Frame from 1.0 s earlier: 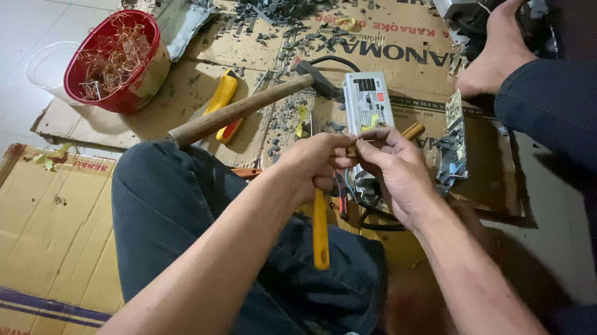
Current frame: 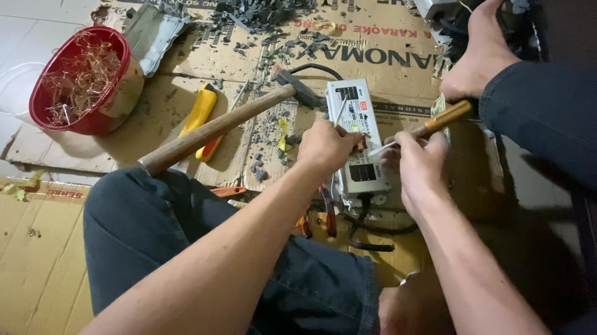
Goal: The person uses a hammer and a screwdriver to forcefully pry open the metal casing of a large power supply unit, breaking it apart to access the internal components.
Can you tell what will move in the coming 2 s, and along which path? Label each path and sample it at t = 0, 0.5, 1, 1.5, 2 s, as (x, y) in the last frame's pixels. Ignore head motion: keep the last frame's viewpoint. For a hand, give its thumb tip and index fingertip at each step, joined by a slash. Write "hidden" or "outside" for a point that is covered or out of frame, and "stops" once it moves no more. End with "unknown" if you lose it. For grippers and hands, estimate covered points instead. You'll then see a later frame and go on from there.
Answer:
amber-handled screwdriver: (424, 128) (407, 107) (405, 110) (418, 121) (424, 127)
yellow-handled screwdriver: (336, 123) (335, 122) (342, 122) (344, 128) (348, 146)
small copper coil component with yellow tape: (360, 142) (359, 144) (362, 147) (364, 151) (364, 161)
left hand: (359, 136)/(350, 140) (358, 139)/(354, 139) (361, 139)/(354, 142) (365, 150)/(359, 150) (367, 168)/(360, 159)
right hand: (399, 137)/(407, 135) (394, 119)/(402, 117) (385, 122)/(394, 120) (398, 128)/(406, 123) (401, 132)/(417, 130)

